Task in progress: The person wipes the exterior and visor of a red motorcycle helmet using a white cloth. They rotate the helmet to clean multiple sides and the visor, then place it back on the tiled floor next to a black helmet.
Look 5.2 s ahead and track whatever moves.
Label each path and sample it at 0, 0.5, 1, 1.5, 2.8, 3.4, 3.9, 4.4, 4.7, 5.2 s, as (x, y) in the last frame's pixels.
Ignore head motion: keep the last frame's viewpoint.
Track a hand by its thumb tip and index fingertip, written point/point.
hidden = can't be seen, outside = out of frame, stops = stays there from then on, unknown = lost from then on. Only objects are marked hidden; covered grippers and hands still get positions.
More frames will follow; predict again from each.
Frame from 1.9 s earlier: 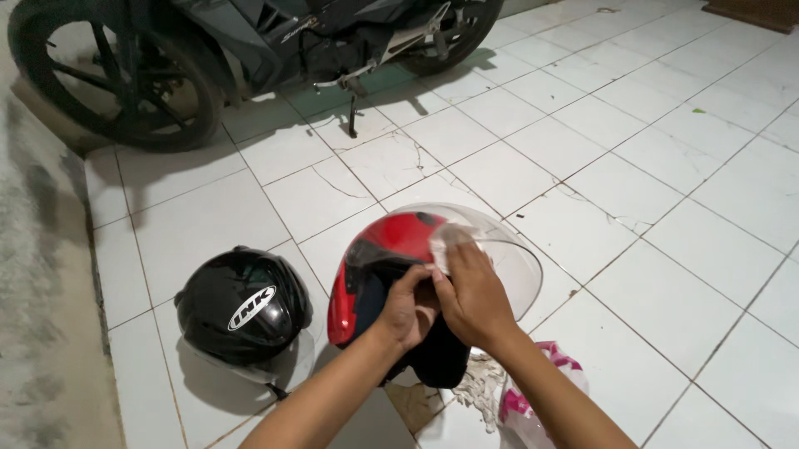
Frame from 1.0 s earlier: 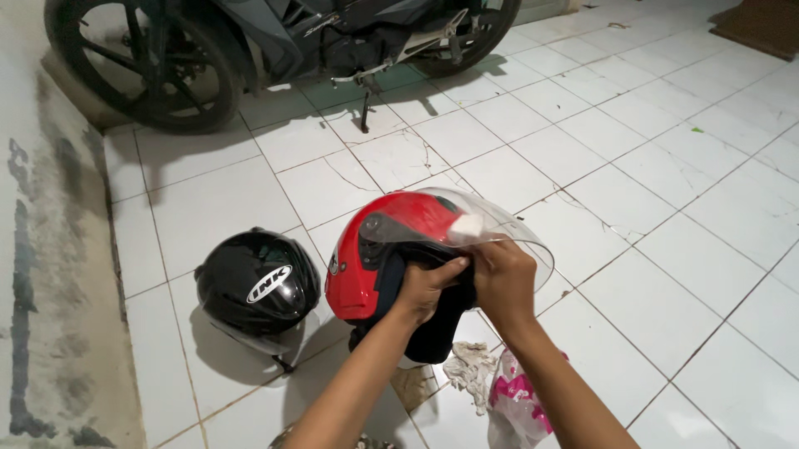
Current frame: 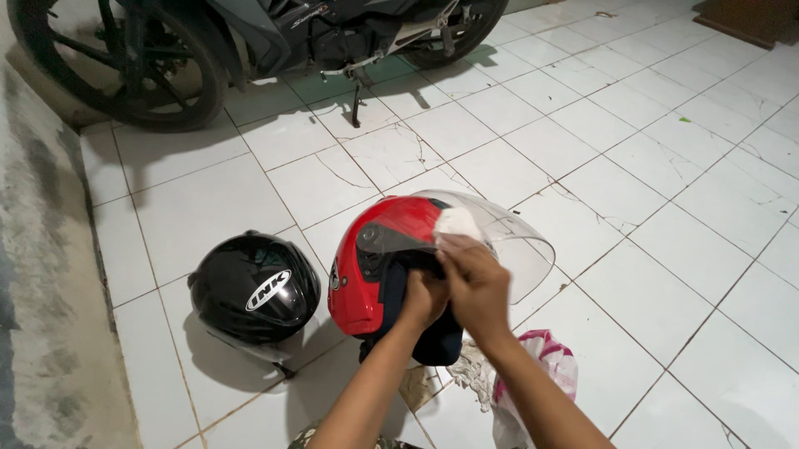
small white wiping cloth: (456, 227) (442, 225) (449, 231) (434, 220) (458, 217) (454, 225) (457, 217) (444, 218) (431, 211) (435, 207)
left hand: (454, 269)/(454, 256) (456, 266)/(455, 256) (454, 273)/(452, 258) (441, 264)/(438, 249) (447, 272)/(440, 245) (441, 264)/(437, 241) (459, 270)/(457, 254) (456, 267)/(458, 256) (451, 259)/(452, 245) (446, 255)/(451, 258)
right hand: (446, 260)/(440, 242) (447, 250)/(444, 239) (464, 266)/(455, 254) (454, 257)/(443, 233) (461, 257)/(450, 233) (468, 281)/(450, 251) (463, 247)/(461, 236) (433, 247)/(435, 232) (424, 248)/(419, 219) (425, 250)/(426, 221)

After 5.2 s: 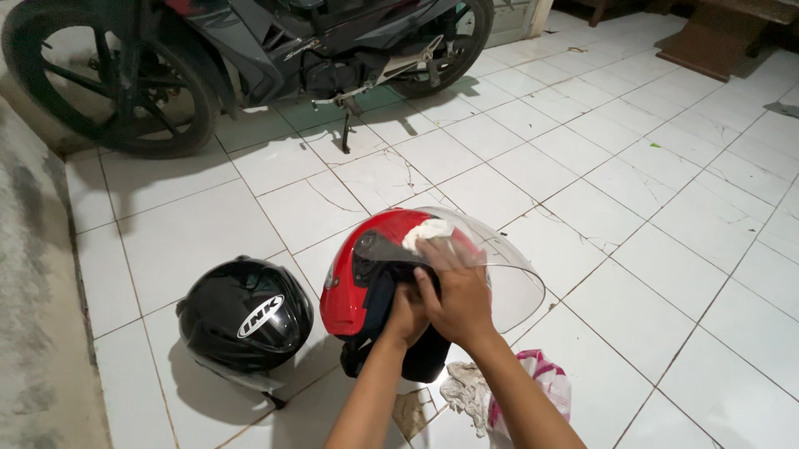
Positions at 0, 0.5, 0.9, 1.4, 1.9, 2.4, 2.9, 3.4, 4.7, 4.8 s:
small white wiping cloth: (428, 234) (438, 239) (450, 250) (441, 234) (476, 245) (462, 256) (445, 243) (417, 238) (445, 247) (463, 255)
left hand: (438, 281)/(444, 283) (438, 285)/(445, 281) (441, 293)/(433, 269) (431, 289)/(428, 263) (434, 275)/(432, 254) (412, 261)/(418, 251) (402, 260)/(418, 252) (406, 270)/(423, 260) (386, 260)/(407, 252) (384, 260)/(397, 249)
right hand: (419, 276)/(420, 248) (417, 286)/(423, 254) (432, 293)/(442, 266) (416, 295)/(437, 254) (458, 295)/(475, 239) (445, 293)/(446, 257) (438, 304)/(444, 256) (431, 270)/(418, 241) (446, 289)/(444, 257) (459, 292)/(462, 261)

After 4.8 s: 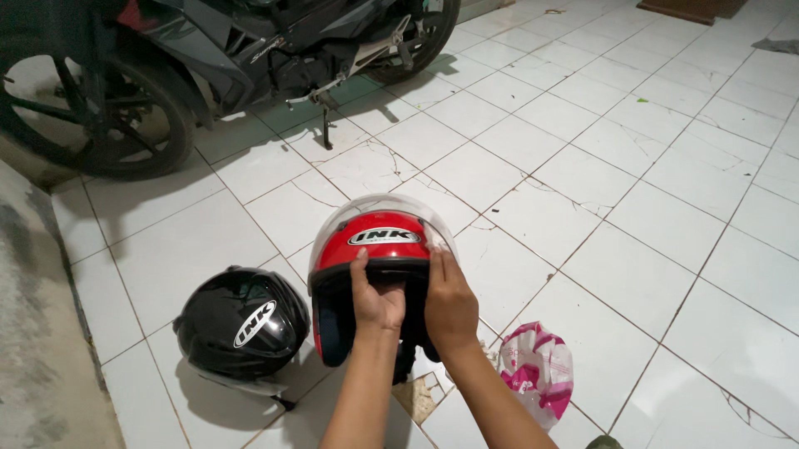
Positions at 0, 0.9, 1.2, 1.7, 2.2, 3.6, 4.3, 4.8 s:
red helmet with clear visor: (382, 274) (390, 272) (389, 269) (391, 269) (386, 270) (362, 269) (353, 267) (363, 265)
small white wiping cloth: (434, 239) (446, 238) (449, 235) (451, 246) (430, 243) (495, 302) (487, 304) (442, 321)
left hand: (358, 254)/(372, 241) (367, 257)/(380, 243) (372, 256)/(383, 242) (367, 255)/(381, 242) (363, 256)/(377, 244) (339, 246)/(349, 233) (344, 241)/(341, 228) (355, 244)/(351, 230)
right hand: (435, 277)/(433, 246) (443, 260)/(448, 250) (442, 274)/(450, 246) (439, 289)/(449, 251) (442, 299)/(438, 258) (484, 288)/(499, 282) (495, 318)/(474, 311) (454, 320)/(437, 312)

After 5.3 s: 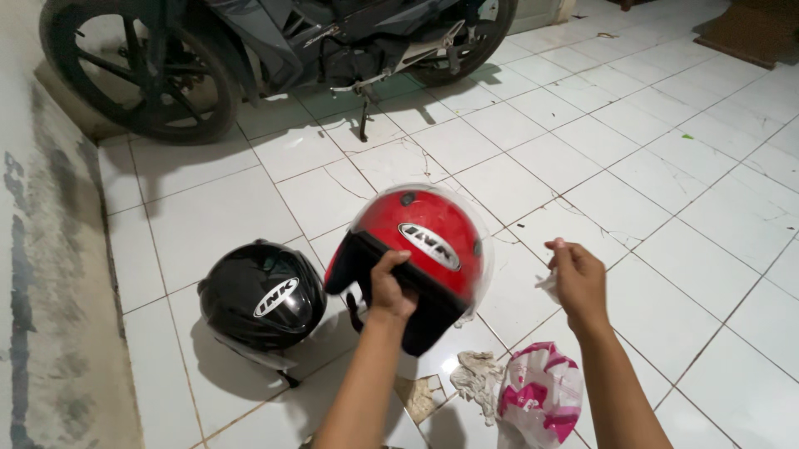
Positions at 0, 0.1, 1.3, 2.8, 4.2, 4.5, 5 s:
red helmet with clear visor: (412, 261) (421, 260) (424, 302) (417, 295) stops
small white wiping cloth: (549, 284) (541, 291) (496, 319) (489, 277) (426, 271) (438, 265) (423, 272)
left hand: (405, 252)/(409, 243) (394, 261)/(412, 244) (371, 268)/(399, 272) (322, 299)/(342, 298) (427, 314)/(401, 257) stops
right hand: (557, 241)/(544, 249) (541, 242)/(529, 252) (476, 275)/(493, 291) (463, 269)/(490, 262) (434, 261)/(445, 259) (446, 261)/(450, 256) (427, 274)/(421, 274)

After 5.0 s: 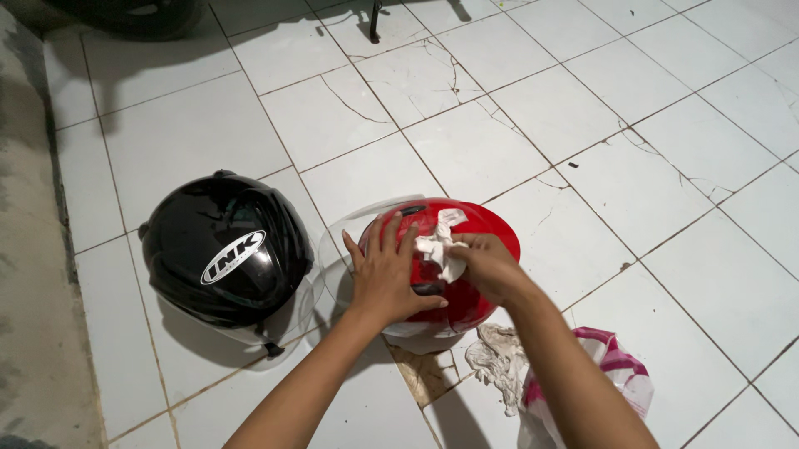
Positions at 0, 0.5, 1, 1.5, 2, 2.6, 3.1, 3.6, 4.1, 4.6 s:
small white wiping cloth: (443, 244) (437, 234) (434, 239) (426, 253) (435, 276) (430, 231) (421, 199) (421, 195) (428, 259) (440, 293)
left hand: (441, 307)/(414, 222) (439, 311)/(413, 222) (438, 311)/(411, 223) (441, 311)/(412, 224) (441, 311)/(410, 223) (441, 311)/(409, 224) (440, 313)/(411, 225) (440, 308)/(411, 223) (444, 309)/(411, 223) (425, 324)/(410, 224)
right hand: (448, 249)/(439, 246) (446, 244)/(447, 238) (453, 247)/(450, 229) (454, 241)/(434, 254) (472, 243)/(453, 276) (476, 196)/(438, 231) (455, 172)/(427, 201) (448, 180)/(427, 196) (446, 245)/(448, 264) (451, 300)/(450, 303)

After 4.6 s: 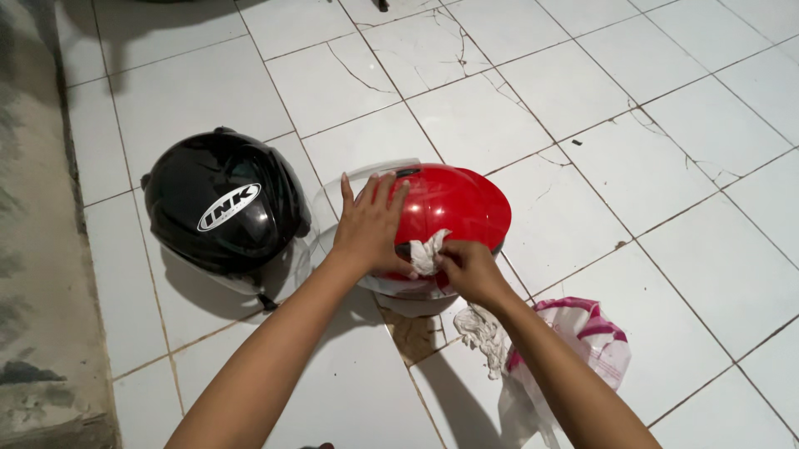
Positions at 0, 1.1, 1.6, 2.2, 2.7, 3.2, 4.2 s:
red helmet with clear visor: (426, 231) (430, 231) (430, 230) (431, 229) (429, 230) (421, 223) (413, 220)
small white wiping cloth: (428, 253) (437, 275) (439, 239) (460, 294) (427, 200) (436, 185) (453, 181)
left hand: (410, 279)/(400, 181) (395, 286)/(405, 182) (401, 285)/(402, 176) (402, 285)/(403, 178) (402, 283)/(410, 178) (386, 231)/(378, 164) (357, 229)/(374, 213)
right hand: (439, 260)/(437, 263) (453, 282)/(451, 285) (441, 246)/(440, 247) (461, 305)/(456, 298) (433, 199)/(423, 200) (451, 186)/(448, 199) (462, 190)/(463, 178)

